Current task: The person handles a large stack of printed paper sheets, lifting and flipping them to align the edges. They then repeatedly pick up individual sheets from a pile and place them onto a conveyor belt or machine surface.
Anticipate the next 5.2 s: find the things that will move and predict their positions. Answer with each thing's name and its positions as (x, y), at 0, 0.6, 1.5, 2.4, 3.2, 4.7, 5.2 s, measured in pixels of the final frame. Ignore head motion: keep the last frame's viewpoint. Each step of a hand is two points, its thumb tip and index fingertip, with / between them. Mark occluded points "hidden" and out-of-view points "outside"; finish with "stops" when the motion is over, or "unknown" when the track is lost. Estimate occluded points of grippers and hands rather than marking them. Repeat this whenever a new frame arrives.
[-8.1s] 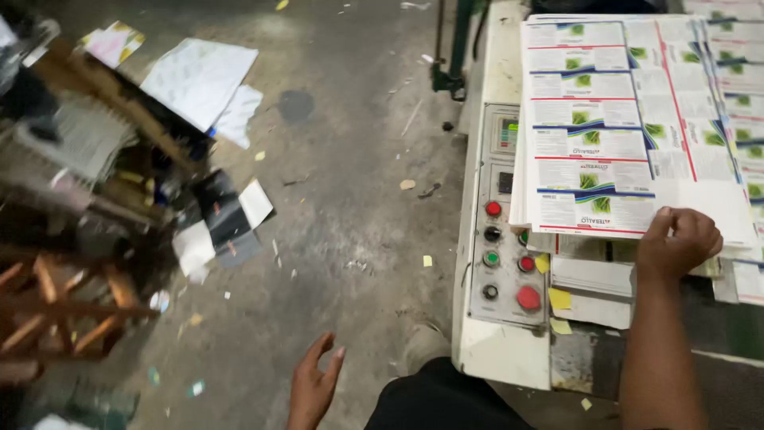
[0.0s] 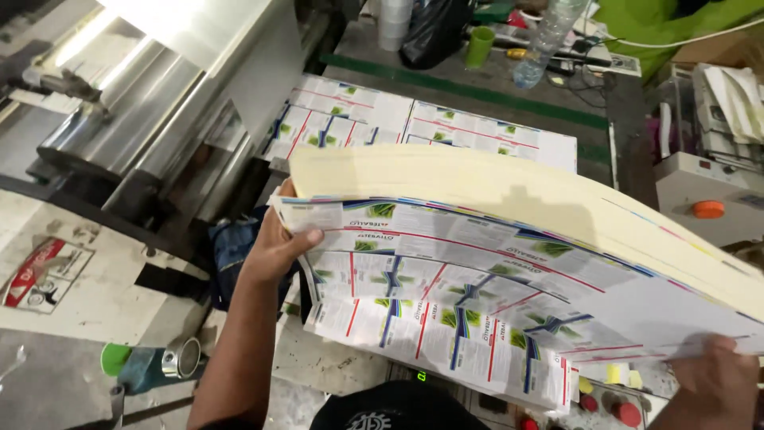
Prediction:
large stack of printed sheets: (501, 257) (490, 231) (500, 252) (486, 286) (463, 297) (487, 282) (489, 291)
left hand: (317, 235)/(315, 170) (336, 203)/(322, 171) (318, 227)/(317, 193) (275, 289)/(275, 231) (290, 269)/(279, 231) (313, 270)/(297, 230) (312, 266)/(297, 217)
right hand: outside/(761, 318) (679, 275)/(689, 236) (759, 332)/(722, 259) (759, 421)/(726, 321) (719, 375)/(709, 337) unknown

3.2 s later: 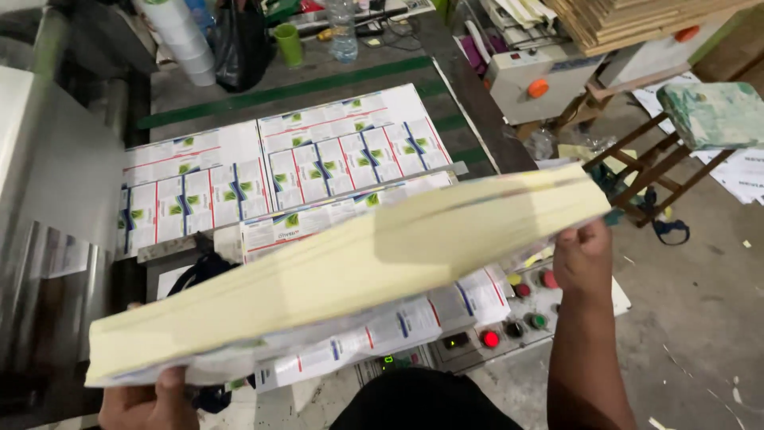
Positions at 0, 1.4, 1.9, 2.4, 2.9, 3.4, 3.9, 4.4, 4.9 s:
large stack of printed sheets: (364, 281) (374, 259) (380, 264) (397, 254) (385, 240) (360, 283) (352, 270) (347, 280) (372, 275)
left hand: (176, 351)/(150, 319) (206, 338)/(173, 307) (203, 335)/(168, 294) (199, 344)/(186, 296) (218, 344)/(215, 328) (187, 378)/(200, 348) (215, 357)/(204, 343) (213, 374)/(206, 348) (226, 370)/(227, 353)

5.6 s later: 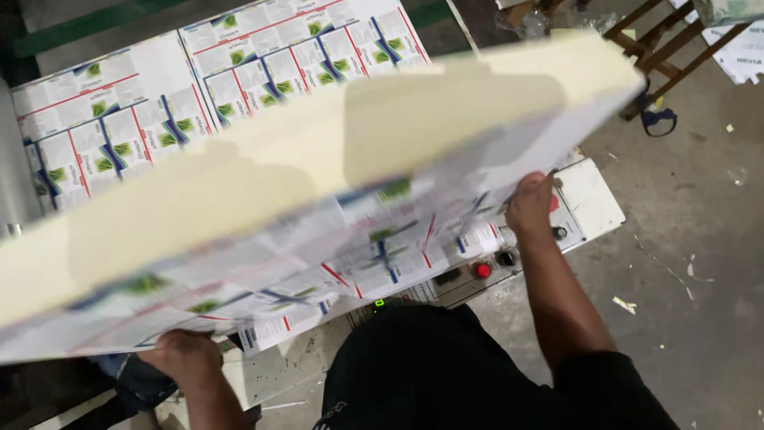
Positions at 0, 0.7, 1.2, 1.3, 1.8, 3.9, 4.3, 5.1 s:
large stack of printed sheets: (328, 209) (331, 203) (341, 205) (344, 203) (351, 207) (356, 218) stops
left hand: (166, 342)/(157, 318) (197, 250)/(216, 270) (231, 250)/(235, 251) (236, 249)/(239, 256) (220, 251)/(211, 278) (518, 384)/(482, 389) (516, 327)/(504, 326) (488, 261)/(490, 288)
right hand: (526, 179)/(521, 177) (441, 133)/(444, 164) (441, 154)/(456, 148) (440, 155)/(461, 150) (446, 160)/(472, 159) (474, 162)/(466, 159) (445, 149)/(439, 151) unknown

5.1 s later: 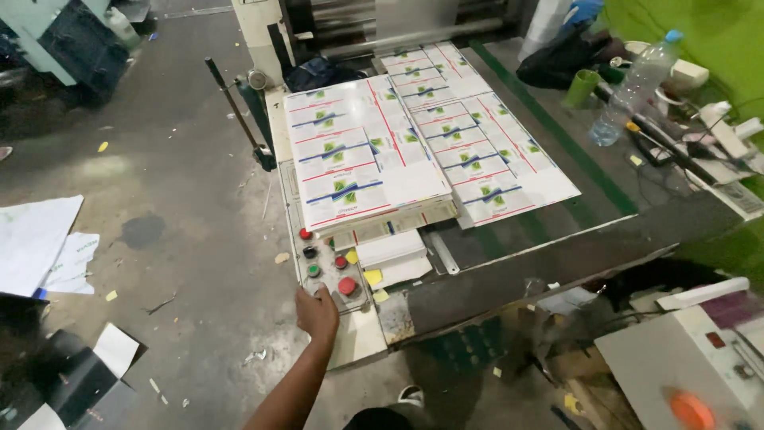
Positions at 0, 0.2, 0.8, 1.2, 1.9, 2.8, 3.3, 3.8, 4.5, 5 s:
printed label sheet: hidden hidden hidden hidden hidden hidden hidden (430, 126) (561, 114) (553, 143)
left hand: (322, 286)/(299, 287) (313, 294)/(295, 293) (308, 293)/(281, 301) (304, 303)/(288, 312) (301, 300)/(279, 312) (303, 303)/(285, 311) (307, 294)/(270, 311) (423, 243)/(388, 211) (496, 241)/(493, 228) (410, 253)/(407, 242)

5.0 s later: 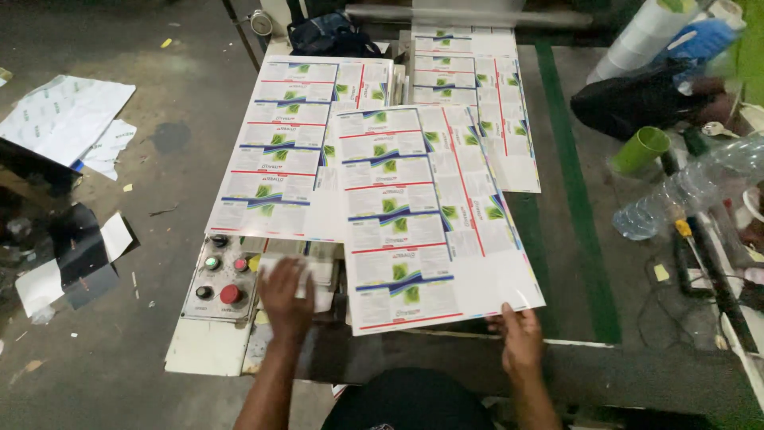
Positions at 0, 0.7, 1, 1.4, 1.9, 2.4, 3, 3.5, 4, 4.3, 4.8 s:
printed label sheet: (430, 213) (489, 243) (491, 243) (488, 239) (481, 226) (482, 194) (470, 104) stops
printed label sheet: (301, 143) (301, 143) (301, 143) (301, 143) (301, 143) (308, 142) (327, 168) (378, 211) (461, 229) (486, 249) (488, 251)
left hand: (308, 275)/(303, 264) (210, 286)/(193, 292) (206, 287)/(194, 291) (202, 293)/(190, 294) (204, 285)/(173, 286) (333, 254)/(311, 218) (351, 251)/(351, 240) (409, 310)/(403, 287) (196, 279)/(177, 282) (206, 282)/(190, 291) (205, 287)/(195, 289)
right hand: (502, 307)/(502, 299) (555, 349)/(555, 344) (555, 351)/(556, 344) (550, 346)/(549, 341) (535, 322)/(533, 319) (532, 276)/(529, 272) (489, 300)/(484, 291) (454, 296)/(448, 292) (533, 324)/(532, 315) (546, 345)/(547, 339) (546, 350)/(548, 344)

